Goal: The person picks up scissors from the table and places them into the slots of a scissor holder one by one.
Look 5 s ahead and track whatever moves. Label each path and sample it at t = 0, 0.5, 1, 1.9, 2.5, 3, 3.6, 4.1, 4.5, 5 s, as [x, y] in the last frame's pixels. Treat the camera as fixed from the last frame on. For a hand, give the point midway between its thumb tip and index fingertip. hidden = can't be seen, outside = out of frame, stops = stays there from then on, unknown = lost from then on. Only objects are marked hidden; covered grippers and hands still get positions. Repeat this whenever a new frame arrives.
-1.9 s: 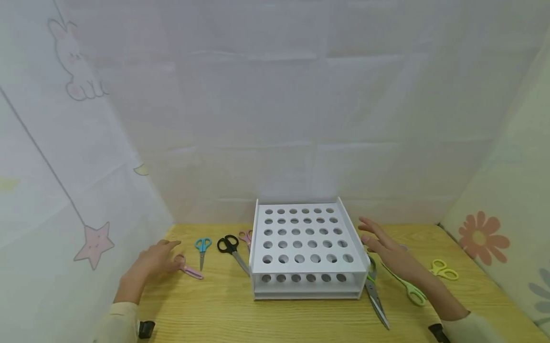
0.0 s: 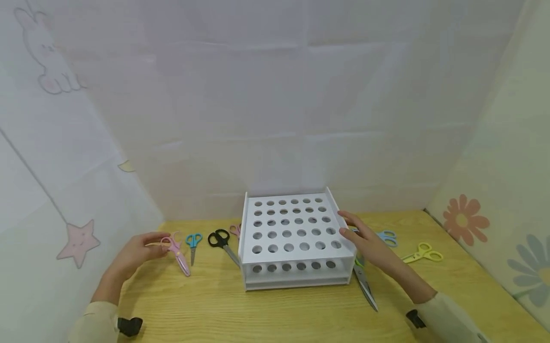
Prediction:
pink scissors with blade cover: [177, 252] [182, 244] [196, 236] [244, 221] [252, 224] [254, 230] [258, 243] stops
left hand: [172, 242] [174, 230] [190, 220] [235, 205] [246, 210] [251, 221] [258, 238] [260, 235] [245, 215] [219, 208]

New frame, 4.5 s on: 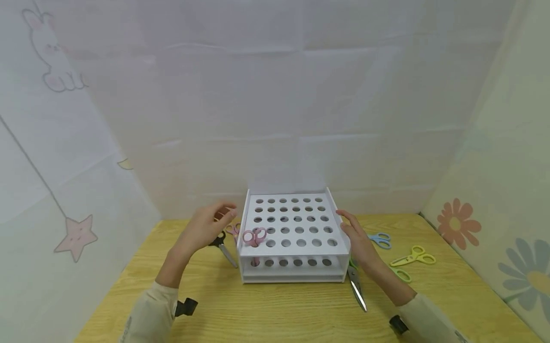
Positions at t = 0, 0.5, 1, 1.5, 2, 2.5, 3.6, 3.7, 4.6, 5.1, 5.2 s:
small teal-handled scissors: [189, 244] [189, 244] [189, 244] [193, 242] [190, 244] [188, 247] [200, 227] [204, 226] [251, 227] [268, 232] [267, 231]
left hand: [242, 212] [217, 205] [198, 216] [199, 233] [195, 236] [197, 233] [220, 210] [223, 209] [261, 213] [276, 222] [276, 222]

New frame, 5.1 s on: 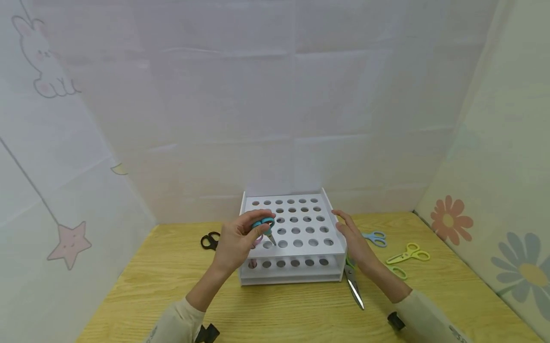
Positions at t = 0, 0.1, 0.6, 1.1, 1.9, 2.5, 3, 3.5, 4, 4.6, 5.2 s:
small teal-handled scissors: [267, 231] [267, 230] [265, 235] [267, 240] stops
left hand: [274, 222] [274, 222] [277, 229] [281, 237] [283, 239] [283, 235] [269, 220] [241, 205] [226, 209] [222, 232] [227, 240]

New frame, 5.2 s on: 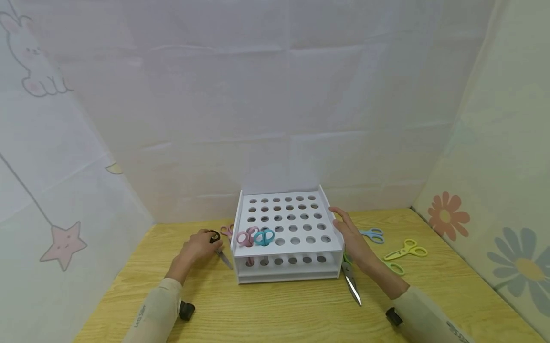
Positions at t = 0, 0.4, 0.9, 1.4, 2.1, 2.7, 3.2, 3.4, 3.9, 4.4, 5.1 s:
black-handled scissors: [217, 248] [212, 252] [209, 256] [210, 256] [210, 252] [211, 245] [214, 236] [217, 232] [212, 213] [210, 203] [233, 214]
left hand: [223, 239] [222, 246] [217, 248] [218, 253] [219, 239] [224, 227] [227, 216] [230, 212] [213, 190] [199, 186] [231, 200]

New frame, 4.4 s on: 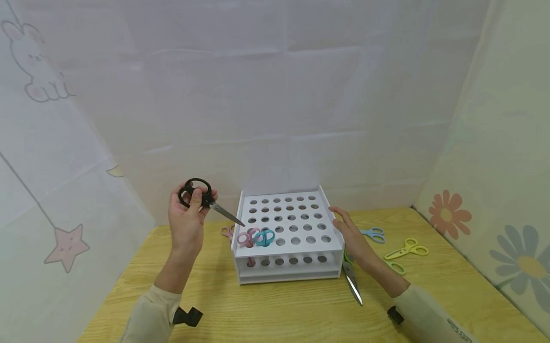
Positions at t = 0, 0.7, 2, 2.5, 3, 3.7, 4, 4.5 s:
black-handled scissors: [210, 203] [233, 215] [250, 223] stops
left hand: [199, 187] [232, 201] [259, 218] [259, 218] [260, 217] [246, 204] [240, 203] [232, 209]

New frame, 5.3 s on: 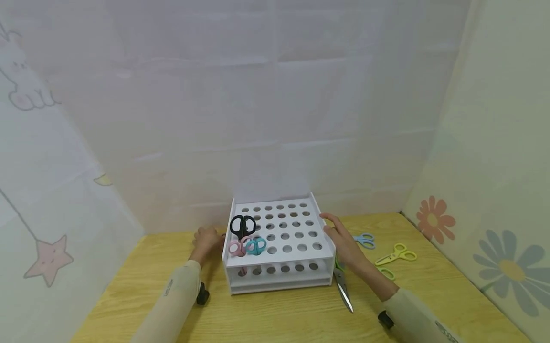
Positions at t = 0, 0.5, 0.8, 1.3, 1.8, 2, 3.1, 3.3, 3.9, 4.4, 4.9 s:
pink scissors with blade cover: [220, 243] [215, 250] [214, 251] [214, 245] [211, 241] [210, 239] [201, 221] [207, 220] [237, 228] [263, 227] [271, 225]
left hand: [225, 241] [222, 244] [222, 245] [222, 235] [218, 227] [216, 225] [211, 203] [217, 202] [247, 211] [269, 210] [282, 213]

